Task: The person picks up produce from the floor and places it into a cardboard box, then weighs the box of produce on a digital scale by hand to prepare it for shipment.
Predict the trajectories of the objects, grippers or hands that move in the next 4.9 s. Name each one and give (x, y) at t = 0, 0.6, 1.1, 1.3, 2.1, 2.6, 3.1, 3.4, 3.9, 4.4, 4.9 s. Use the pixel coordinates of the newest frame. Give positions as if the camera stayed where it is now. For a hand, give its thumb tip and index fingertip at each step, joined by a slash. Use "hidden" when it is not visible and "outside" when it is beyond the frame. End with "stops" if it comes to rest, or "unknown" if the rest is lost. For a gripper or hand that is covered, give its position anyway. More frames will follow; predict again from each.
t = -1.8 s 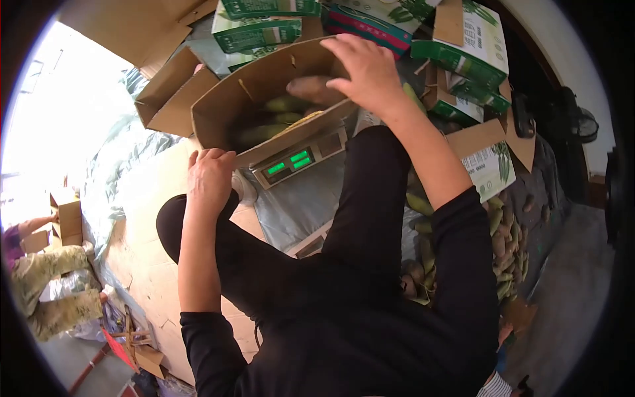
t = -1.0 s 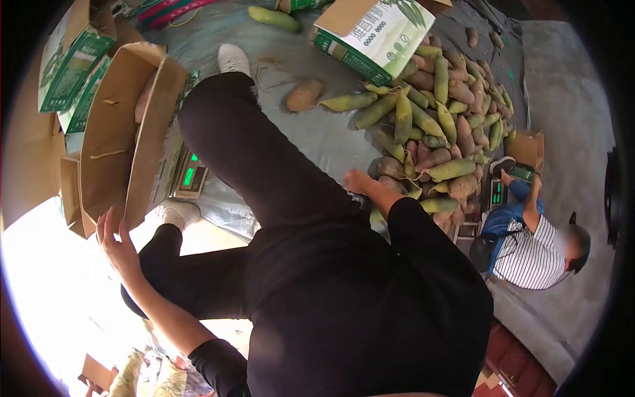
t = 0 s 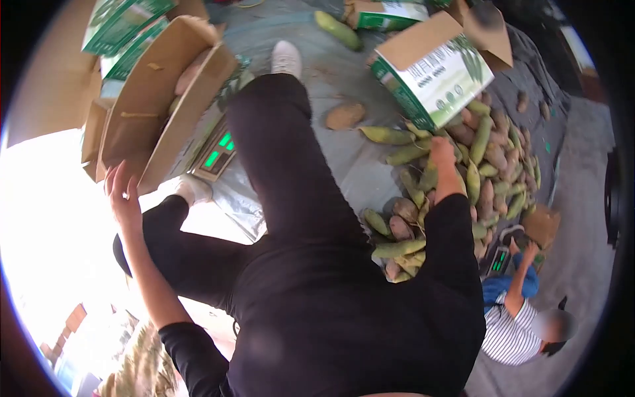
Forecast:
plump green radish: (431, 174) (420, 174) (389, 110) (320, 32) (166, 109) stops
left hand: (130, 178)/(124, 162) (128, 184)/(118, 168) (131, 190)/(117, 175) (133, 191)/(118, 177) (133, 186)/(120, 173) (132, 183)/(122, 171) (132, 179)/(124, 166) stops
right hand: (434, 143)/(434, 137) (418, 157)/(414, 154) (421, 100)/(415, 93) (347, 9)/(332, 3) (343, 110)/(339, 104) (383, 203)/(380, 204) (358, 204)/(360, 202) (370, 207)/(371, 206) (389, 198)/(387, 204) (402, 187)/(401, 185) (371, 146)/(370, 141)

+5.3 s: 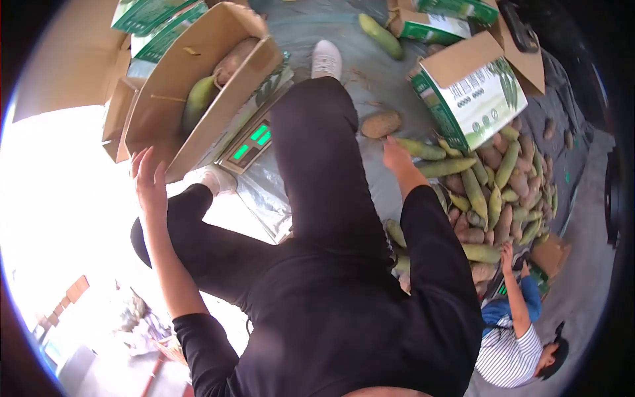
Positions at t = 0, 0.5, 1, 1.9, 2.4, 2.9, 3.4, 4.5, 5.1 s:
cardboard produce box with rope handles: (203, 91) (203, 91) (203, 91) (203, 91) (203, 91) (203, 91) (196, 94) (144, 144) (185, 265)
tapered green radish: (419, 150) (423, 157) (433, 156) (162, 115) (233, 98) stops
left hand: (159, 164)/(152, 149) (157, 166)/(147, 149) (151, 175)/(138, 159) unknown
right hand: (388, 152)/(388, 146) (395, 162)/(394, 157) (429, 156)/(431, 149) (156, 31)/(152, 27) (248, 9)/(249, 4) (253, 19)/(269, 6) (251, 33)/(273, 23) (159, 82)/(174, 70) (157, 233)/(160, 223)

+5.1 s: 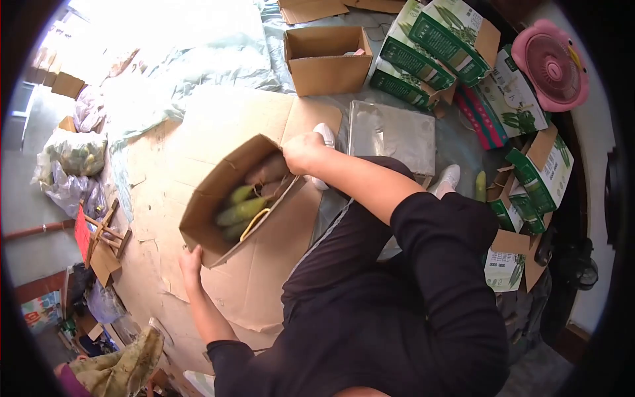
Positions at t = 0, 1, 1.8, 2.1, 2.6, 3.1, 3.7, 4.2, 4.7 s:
cardboard produce box with rope handles: (241, 200) (245, 219) (226, 267) (217, 276) (296, 304) stops
cardboard produce box with rope handles: (506, 261) (506, 261) (506, 261) (506, 261) (506, 261) (513, 267) (513, 267) (513, 286) (507, 286)
left hand: (199, 244)/(197, 248) (251, 260)/(250, 253) (208, 292)/(208, 290) (197, 295)/(197, 293) (220, 199)/(219, 189) (427, 129)/(428, 122) (430, 141)/(431, 134) stops
right hand: (293, 160)/(299, 155) (435, 154)/(433, 153) (438, 162)/(435, 159) (470, 164)/(466, 162) (483, 232)/(481, 232) (486, 249)/(486, 246) (490, 237)/(492, 233) (512, 286)/(515, 283) (517, 319)/(519, 315)

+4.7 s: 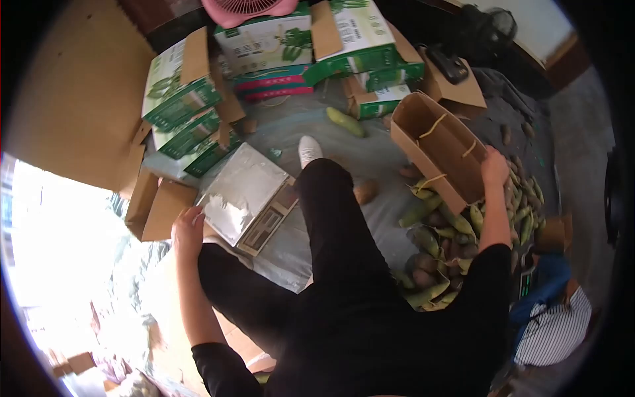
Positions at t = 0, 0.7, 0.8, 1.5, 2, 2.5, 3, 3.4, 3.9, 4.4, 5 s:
cardboard produce box with rope handles: (443, 151) (256, 118) (227, 133) (210, 171) (215, 174) (216, 173) (230, 183) (233, 184) (233, 184) (233, 184) (227, 186)
left hand: (200, 215)/(199, 209) (181, 232)/(179, 225) (176, 235)/(173, 228) (176, 238)/(166, 227) (179, 237)/(171, 226) (181, 237)/(174, 225) (184, 234)/(179, 225) (185, 233)/(182, 225) (188, 231)/(186, 216) (220, 222)/(216, 206) (227, 222)/(222, 218)
right hand: (488, 156)/(487, 150) (303, 56)/(292, 49) (258, 72)/(248, 69) (238, 169)/(230, 160) (237, 175)/(230, 175) (234, 187)/(228, 180) (246, 200)/(241, 197) (365, 148)/(364, 142) (392, 271)/(393, 271) (444, 254)/(444, 244) (461, 250)/(463, 250)

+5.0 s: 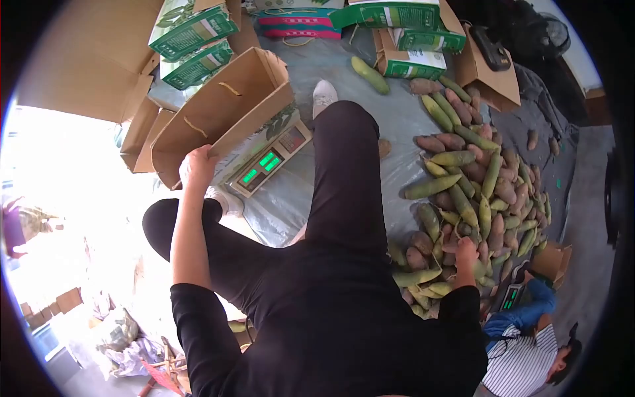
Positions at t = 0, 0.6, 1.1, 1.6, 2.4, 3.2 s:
long pale green radish: (476, 267) (459, 163) (199, 54) hidden hidden (253, 122)
right hand: (461, 242)/(463, 242) (498, 148)/(489, 146) (234, 5)/(228, 16) (222, 122)/(219, 115) (408, 210)/(409, 210) (368, 210)/(373, 207)

